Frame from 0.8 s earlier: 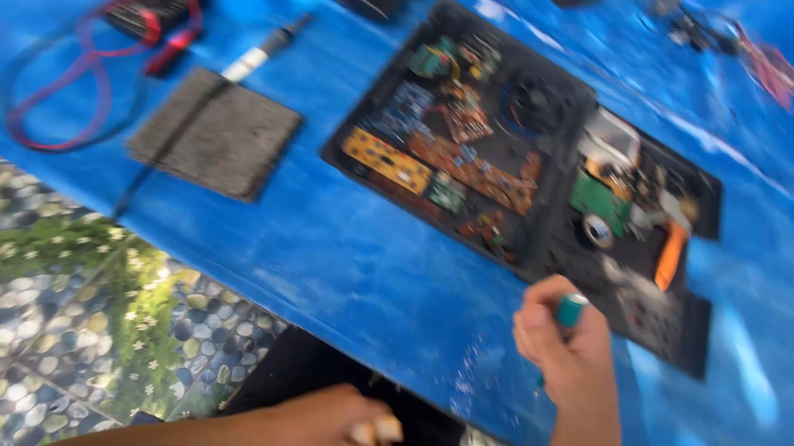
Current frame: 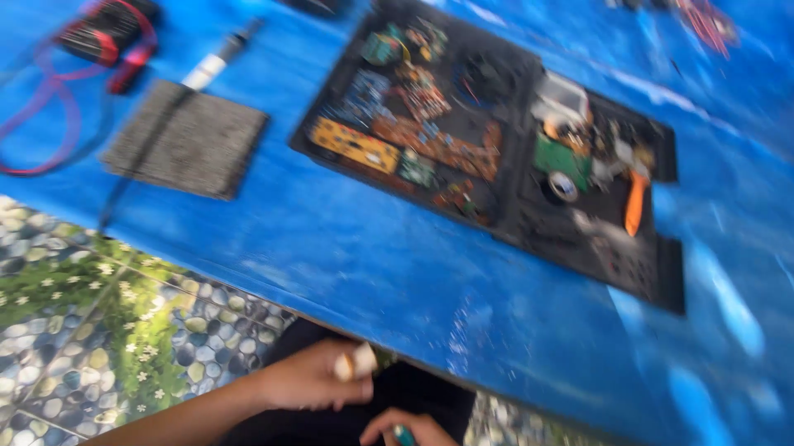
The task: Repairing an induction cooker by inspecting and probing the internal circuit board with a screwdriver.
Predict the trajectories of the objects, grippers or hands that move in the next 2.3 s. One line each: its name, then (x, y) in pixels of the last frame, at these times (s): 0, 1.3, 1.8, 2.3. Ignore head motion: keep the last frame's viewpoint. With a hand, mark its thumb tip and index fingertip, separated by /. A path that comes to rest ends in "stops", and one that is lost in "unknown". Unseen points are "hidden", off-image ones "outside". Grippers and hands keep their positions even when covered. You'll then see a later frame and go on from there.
teal-handled screwdriver: (403, 436) hidden hidden (523, 255)
bunch of pale wafer sticks: (355, 363) outside outside (70, 283)
left hand: (367, 398)/(360, 393) outside outside (51, 278)/(37, 283)

